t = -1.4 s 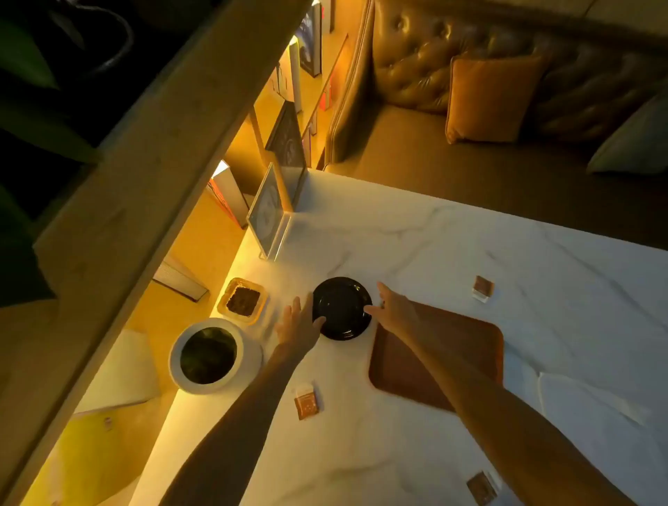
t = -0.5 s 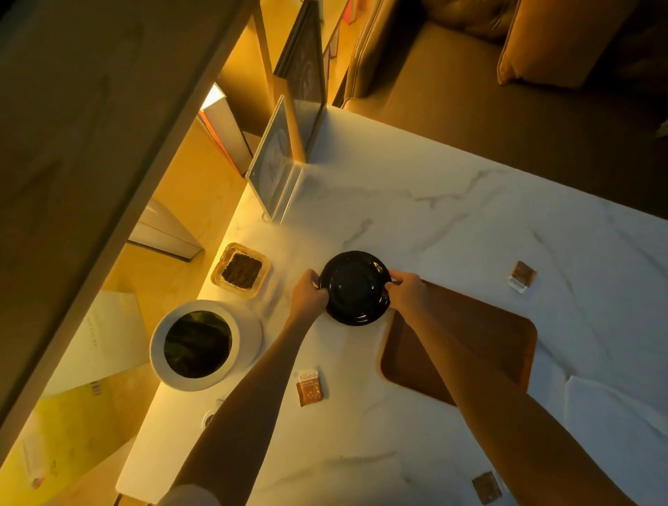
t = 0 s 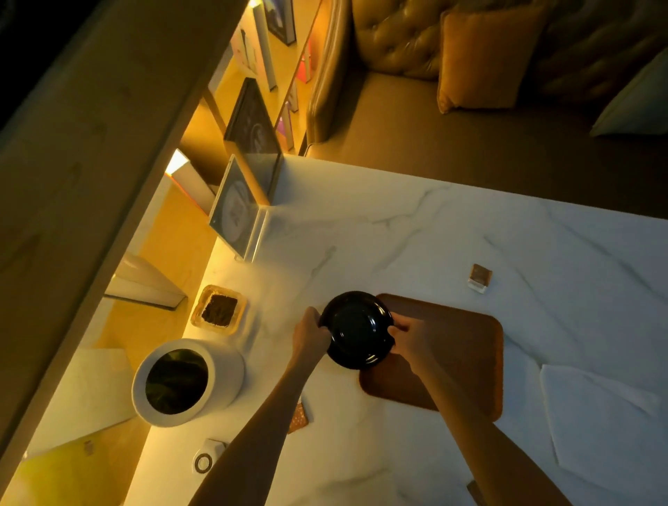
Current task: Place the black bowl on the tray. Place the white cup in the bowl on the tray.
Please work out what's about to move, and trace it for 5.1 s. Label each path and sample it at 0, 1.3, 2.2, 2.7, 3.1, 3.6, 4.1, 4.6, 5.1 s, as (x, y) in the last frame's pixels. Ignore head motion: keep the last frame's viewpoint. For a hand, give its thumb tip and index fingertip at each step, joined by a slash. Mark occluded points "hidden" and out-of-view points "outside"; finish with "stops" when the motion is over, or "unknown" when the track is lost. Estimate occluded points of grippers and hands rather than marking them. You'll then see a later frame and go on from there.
black bowl: (357, 330) (399, 346) stops
left hand: (323, 333)/(324, 323) (364, 343)/(369, 336) (364, 337)/(365, 337) (358, 352)/(344, 351) (368, 435)/(356, 421) outside outside outside outside
right hand: (391, 333)/(380, 322) (433, 350)/(433, 338) (431, 351)/(427, 341) (453, 368)/(451, 362) outside/(490, 489) outside outside outside outside

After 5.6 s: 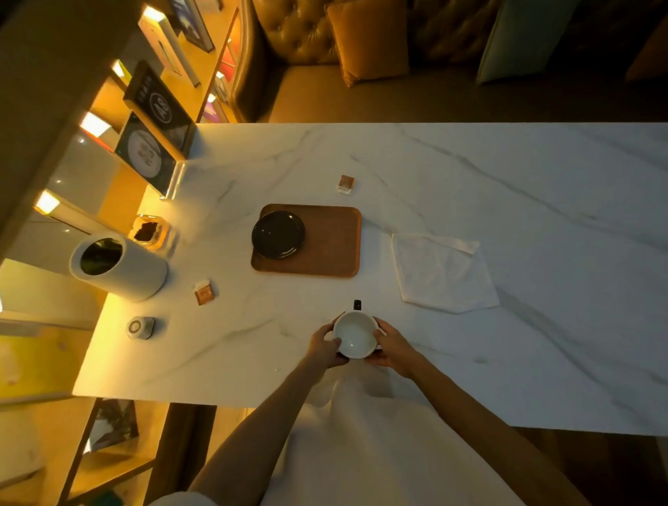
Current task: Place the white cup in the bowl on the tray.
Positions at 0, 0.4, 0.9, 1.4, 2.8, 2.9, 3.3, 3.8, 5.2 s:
white cup with black handle: (356, 334) (310, 324) (273, 310) (271, 234) stops
left hand: (341, 342)/(337, 328) (293, 334)/(290, 321) (254, 317)/(255, 305) (255, 237)/(256, 229) (265, 236)/(257, 214) (268, 241)/(262, 212) (273, 244)/(265, 212) (270, 243)/(263, 210) (231, 278)/(224, 257)
right hand: (372, 327)/(366, 320) (324, 317)/(322, 309) (282, 311)/(288, 296) (276, 231)/(283, 223) (280, 230)/(296, 215) (273, 239)/(290, 212) (269, 245)/(289, 212) (267, 244)/(286, 212) (296, 286)/(310, 272)

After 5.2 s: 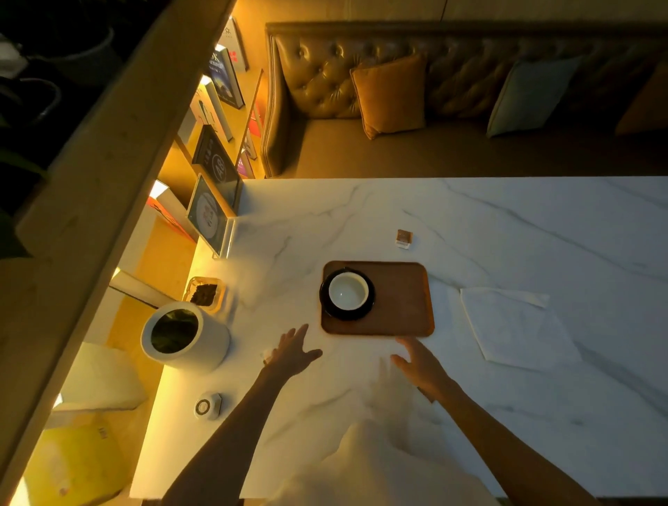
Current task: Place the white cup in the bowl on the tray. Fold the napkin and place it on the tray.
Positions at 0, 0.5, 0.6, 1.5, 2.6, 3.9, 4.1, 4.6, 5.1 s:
white napkin: (516, 327) (516, 327) (516, 327) (516, 327) (508, 327) outside outside outside outside
left hand: (321, 349)/(305, 324) (331, 403)/(318, 376) (338, 403)/(326, 375) (391, 377)/(382, 363) (474, 295)/(468, 289) (654, 199)/outside (650, 229)/outside outside (606, 295)/(609, 285)
right hand: (393, 354)/(399, 336) (414, 416)/(422, 394) (419, 420)/(428, 398) (499, 402)/(498, 393) (550, 305)/(544, 302) outside outside outside outside

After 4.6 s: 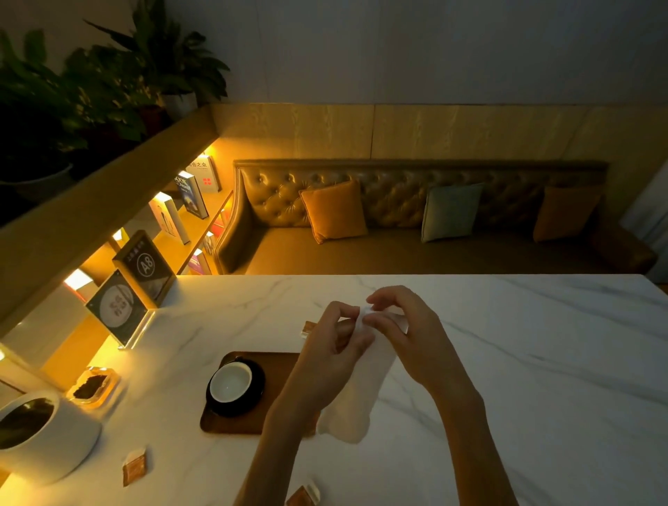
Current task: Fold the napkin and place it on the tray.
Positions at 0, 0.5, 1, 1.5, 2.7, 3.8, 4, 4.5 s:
white napkin: (362, 378) (384, 347) (415, 342) (430, 351) (416, 343) (420, 365) (422, 370) (412, 363)
left hand: (374, 324)/(365, 310) (364, 368)/(367, 358) (344, 350)/(346, 341) (370, 406)/(372, 353) (384, 392)/(371, 367) (351, 358)/(363, 358) (346, 352)/(349, 344) (337, 338)/(339, 336)
right hand: (366, 315)/(367, 306) (398, 282)/(410, 274) (483, 278)/(494, 269) (502, 277)/(512, 273) (459, 283)/(468, 276) (462, 302)/(468, 297) (487, 325)/(495, 320) (493, 334)/(501, 330)

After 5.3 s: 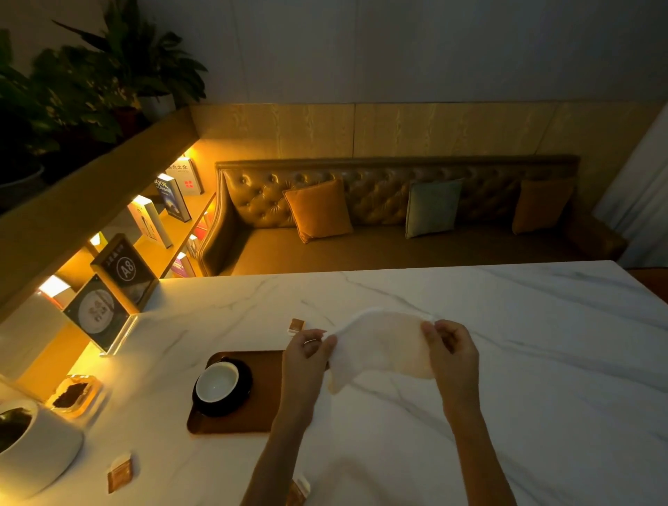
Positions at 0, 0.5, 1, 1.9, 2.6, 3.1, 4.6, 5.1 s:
white napkin: (381, 344) (355, 358) (362, 355) (366, 367) (367, 371) (374, 373) (226, 440) (220, 440)
left hand: (330, 335)/(328, 332) (350, 330)/(344, 330) (350, 333)/(358, 326) (347, 350)/(341, 335) (340, 364)/(342, 343) (320, 364)/(340, 369) (192, 432)/(195, 430) (190, 423)/(197, 419)
right hand: (426, 325)/(430, 326) (360, 336)/(366, 331) (358, 336)/(365, 327) (394, 349)/(391, 328) (400, 366)/(392, 349) (416, 361)/(412, 366) (239, 420)/(240, 420) (241, 417)/(239, 418)

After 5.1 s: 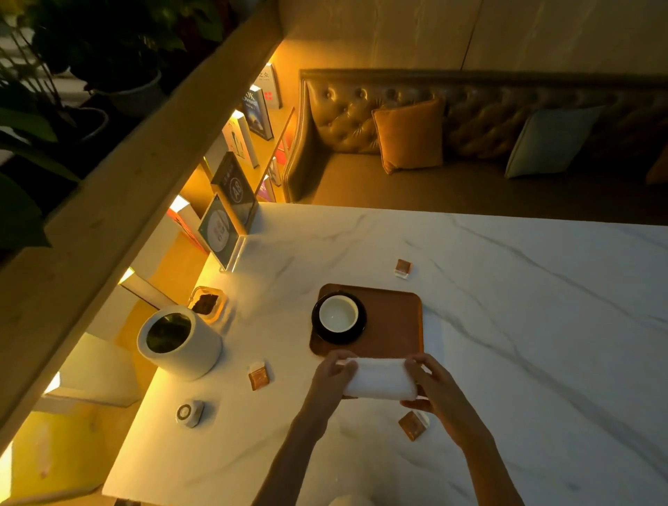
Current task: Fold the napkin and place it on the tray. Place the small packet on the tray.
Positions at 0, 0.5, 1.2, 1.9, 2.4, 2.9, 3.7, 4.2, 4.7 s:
white napkin: (379, 379) (395, 347) stops
small brown and white packet: (413, 424) (413, 424) (413, 424) (413, 424) (413, 424) (413, 424) (413, 424) (405, 424) (281, 409)
left hand: (354, 361)/(358, 358) (374, 330)/(374, 330) (375, 365)/(378, 333) (394, 370)/(381, 340) (397, 360)/(388, 338) (357, 402)/(354, 392) (406, 407)/(400, 402) (411, 416)/(402, 411) (290, 413)/(295, 408)
right hand: (406, 365)/(401, 364) (413, 338)/(414, 336) (415, 353)/(419, 338) (391, 356)/(403, 347) (394, 356)/(403, 335) (453, 438)/(452, 435) (439, 433)/(434, 440) (414, 425)/(413, 429) (288, 409)/(291, 411)

